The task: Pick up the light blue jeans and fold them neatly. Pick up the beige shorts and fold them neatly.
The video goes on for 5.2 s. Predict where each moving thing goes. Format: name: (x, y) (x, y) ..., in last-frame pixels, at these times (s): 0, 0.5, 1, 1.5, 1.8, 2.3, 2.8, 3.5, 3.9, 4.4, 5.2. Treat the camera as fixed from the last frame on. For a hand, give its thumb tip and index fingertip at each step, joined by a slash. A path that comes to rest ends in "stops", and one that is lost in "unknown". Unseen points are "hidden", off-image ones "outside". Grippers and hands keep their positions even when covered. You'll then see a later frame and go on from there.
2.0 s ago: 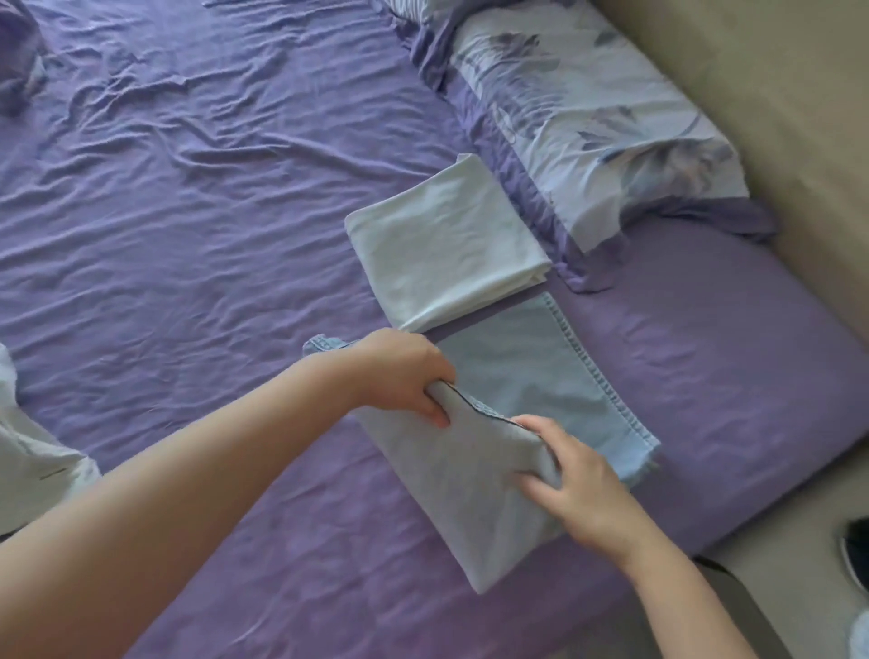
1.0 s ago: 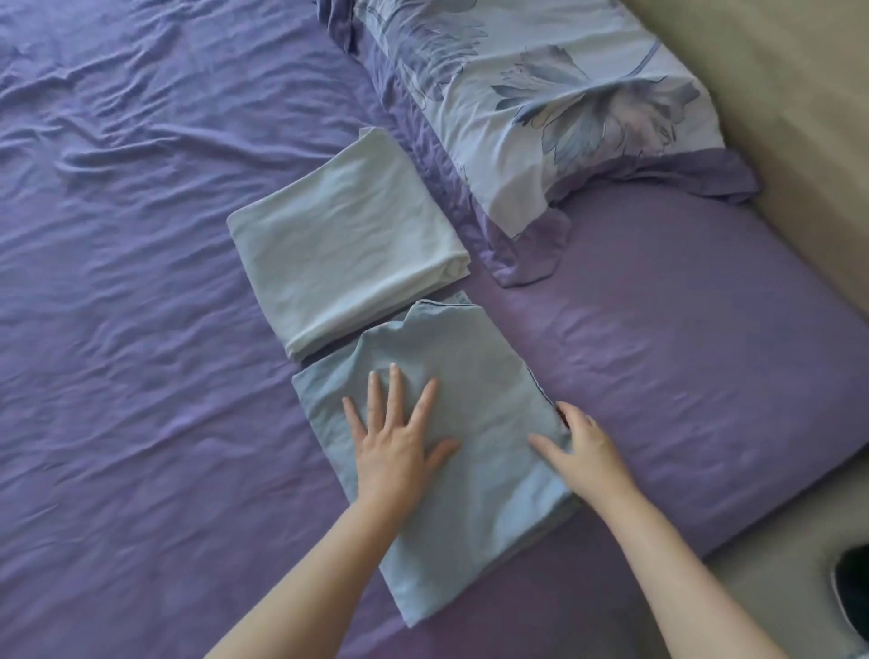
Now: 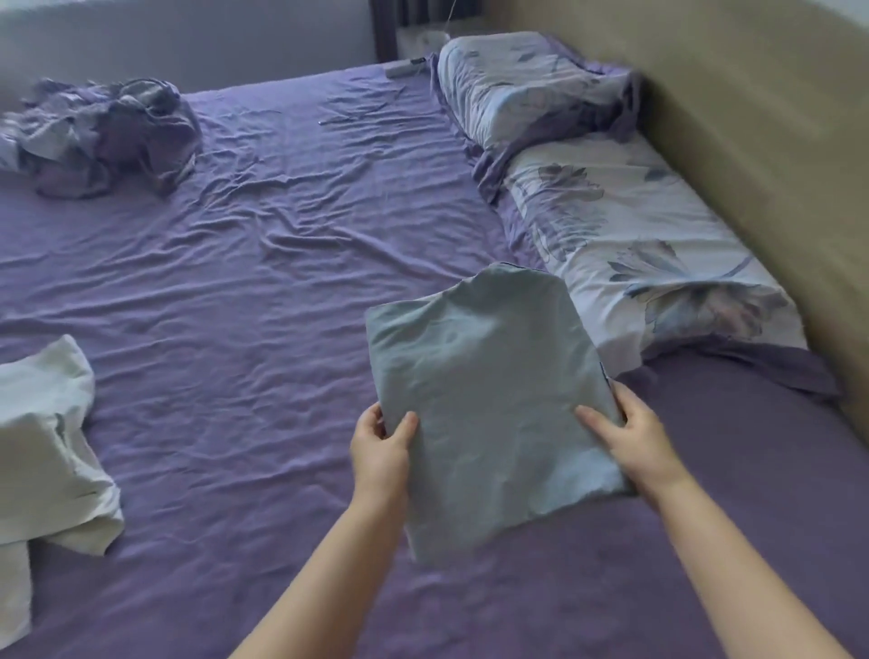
light blue jeans: (496, 405) (470, 329) (465, 345) (483, 324) stops
beige shorts: (48, 455) (48, 455) (48, 455) (48, 455) (48, 455) (48, 455) (7, 483) outside outside outside outside
left hand: (415, 418)/(408, 404) (399, 328)/(398, 313) (440, 364)/(423, 335) (418, 432)/(399, 403) (347, 537)/(330, 515) (121, 648)/(115, 646) outside outside outside unknown
right hand: (574, 411)/(577, 386) (520, 320)/(525, 306) (492, 351)/(495, 324) (464, 469)/(464, 421) (405, 594)/(403, 526) outside/(191, 618) (15, 555)/(35, 520) outside outside unknown

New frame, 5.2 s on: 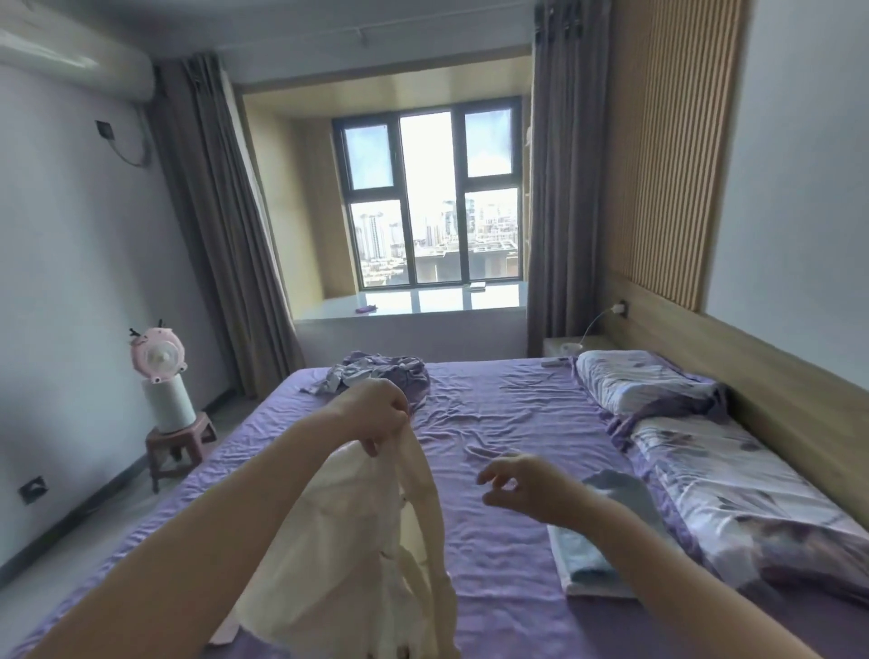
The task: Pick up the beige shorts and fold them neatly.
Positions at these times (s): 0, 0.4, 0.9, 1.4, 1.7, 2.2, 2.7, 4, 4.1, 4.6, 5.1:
beige shorts: (360, 557) (394, 556) (458, 539) (478, 560) (477, 548) (467, 569) outside (463, 649) (462, 651) outside (457, 658)
left hand: (389, 417)/(404, 430) (352, 408)/(364, 417) (361, 439)/(384, 426) (370, 456)/(373, 448) (367, 455)/(368, 439) (355, 467)/(365, 479) (349, 617)/(345, 616) (420, 541)/(418, 522) (426, 544)/(425, 518) (454, 576)/(453, 572) (448, 572)/(449, 564)
right hand: (482, 497)/(478, 480) (457, 532)/(457, 529) (561, 429)/(547, 419) (556, 443)/(542, 432) (543, 454)/(541, 433) (557, 462)/(560, 460) (530, 573)/(533, 574) (493, 554)/(488, 555) (488, 564)/(483, 562) (461, 588)/(461, 571) (471, 576)/(470, 554)

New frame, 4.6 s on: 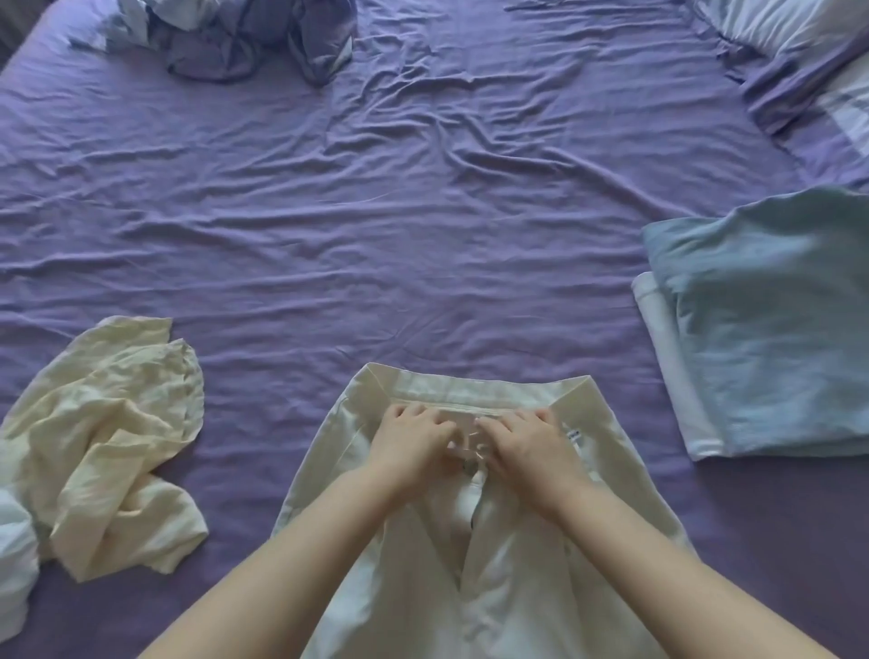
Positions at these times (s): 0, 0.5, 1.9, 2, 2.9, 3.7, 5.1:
beige shorts: (482, 543) (478, 555) (480, 566) (480, 562) (476, 538) (475, 545) (474, 554)
left hand: (469, 450)/(461, 429) (458, 453)/(456, 433) (476, 427)/(476, 423) (477, 417)/(478, 415) (480, 408)/(453, 419) (479, 405)/(446, 418) (484, 414)/(470, 416)
right hand: (485, 471)/(483, 442) (512, 467)/(508, 425) (457, 601)/(493, 531) (460, 598)/(494, 530) (492, 426)/(489, 420) (478, 407)/(477, 403) (481, 422)/(473, 405)

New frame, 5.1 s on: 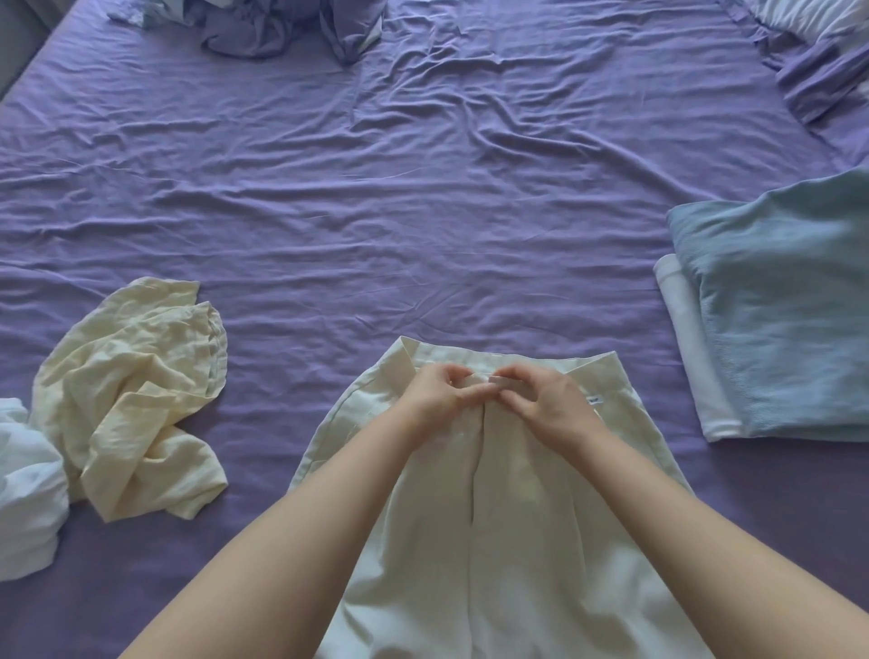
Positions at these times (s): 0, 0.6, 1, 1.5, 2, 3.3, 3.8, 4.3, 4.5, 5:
beige shorts: (485, 516) (488, 517) (491, 518) (492, 513) (492, 447) (477, 505) (469, 564) (457, 621) outside outside
left hand: (500, 382)/(486, 385) (505, 378)/(504, 387) (515, 397)/(495, 407) (443, 368)/(419, 319) (372, 284)/(362, 285) (235, 559)/(212, 575) (193, 656)/(218, 655) outside outside outside
right hand: (497, 390)/(490, 375) (509, 391)/(505, 370) (515, 385)/(512, 378) (562, 386)/(567, 347) (609, 303)/(615, 245) outside/(493, 626) outside outside outside outside

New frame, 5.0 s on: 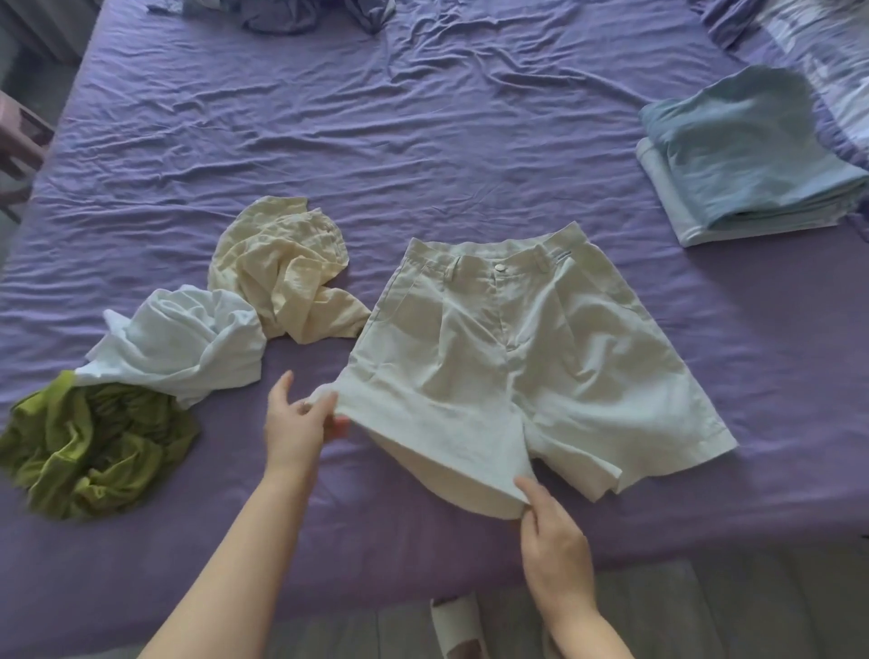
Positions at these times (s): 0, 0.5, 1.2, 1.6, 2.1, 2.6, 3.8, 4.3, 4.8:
beige shorts: (513, 367) (512, 367) (507, 374) (506, 370) (517, 376) (514, 381) (495, 354) (515, 338) (567, 365)
left hand: (329, 396)/(295, 371) (325, 399)/(312, 363) (502, 506)/(511, 484) (567, 490)/(573, 494) (558, 524)/(548, 516) (450, 422)/(455, 409) (362, 376)/(353, 373) (480, 356)/(476, 317) (537, 287)/(536, 279)
right hand: (529, 511)/(514, 477) (538, 508)/(530, 465) (570, 511)/(557, 474) (651, 471)/(623, 428) (652, 432)/(649, 436) (545, 440)/(530, 401) (423, 301)/(435, 265) (455, 315)/(447, 301) (559, 358)/(554, 326)

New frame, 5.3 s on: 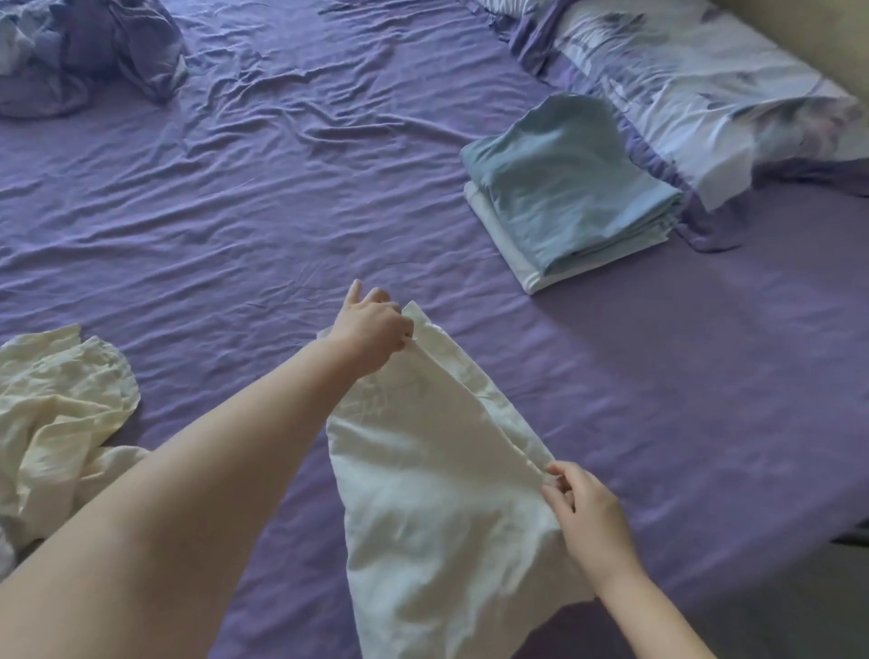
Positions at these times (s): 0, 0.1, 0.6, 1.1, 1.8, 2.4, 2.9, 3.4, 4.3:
beige shorts: (448, 489) (454, 486) (462, 493) (460, 487) (448, 548) (455, 532) (461, 518) stops
left hand: (405, 335)/(411, 332) (427, 328)/(427, 326) (443, 393)/(437, 356) (386, 642)/(392, 581) outside/(389, 622) (424, 595)/(416, 581) outside/(377, 639) (363, 648)/(349, 613) outside
right hand: (544, 484)/(542, 468) (559, 482)/(557, 474) (567, 482)/(567, 470) (501, 548)/(492, 488) (480, 652)/(468, 648) (519, 615)/(513, 614) (527, 600)/(514, 596) (591, 556)/(604, 543) (590, 563)/(603, 570)

